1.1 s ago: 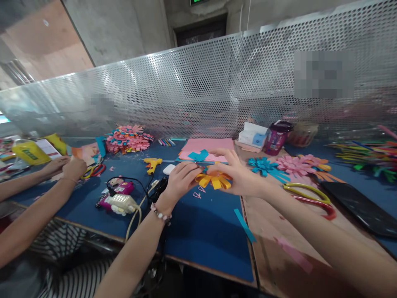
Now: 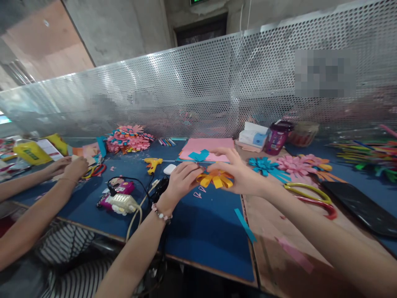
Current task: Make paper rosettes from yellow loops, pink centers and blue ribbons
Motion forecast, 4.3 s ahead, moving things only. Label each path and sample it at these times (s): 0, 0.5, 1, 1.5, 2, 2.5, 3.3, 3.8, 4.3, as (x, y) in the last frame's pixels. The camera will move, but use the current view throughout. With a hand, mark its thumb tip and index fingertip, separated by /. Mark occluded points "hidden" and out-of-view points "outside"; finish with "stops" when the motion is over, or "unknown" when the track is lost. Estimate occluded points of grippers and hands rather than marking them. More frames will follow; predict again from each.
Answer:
yellow paper rosette with pink center and blue tails: (215, 178) (216, 177) (214, 173) (226, 163) (221, 192) stops
yellow glue gun: (153, 164) (153, 164) (153, 164) (153, 164) (153, 163) (156, 148) (184, 142) (192, 145) (201, 151)
blue ribbon strip: (245, 224) (245, 224) (245, 224) (245, 224) (245, 224) (245, 224) (204, 169) (195, 155) (191, 156)
left hand: (204, 178)/(205, 170) (205, 180)/(205, 171) (204, 176)/(204, 170) (176, 157)/(177, 155) (156, 171)/(149, 164) (155, 157)/(146, 155) (182, 160)/(184, 155) (187, 164)/(189, 159) (195, 168)/(196, 160)
right hand: (219, 181)/(209, 172) (220, 178)/(209, 172) (220, 175)/(209, 169) (227, 158)/(223, 154) (219, 180)/(218, 171) (241, 222)/(258, 224) (203, 163)/(211, 168) (192, 155)/(195, 160) (194, 153)/(195, 152)

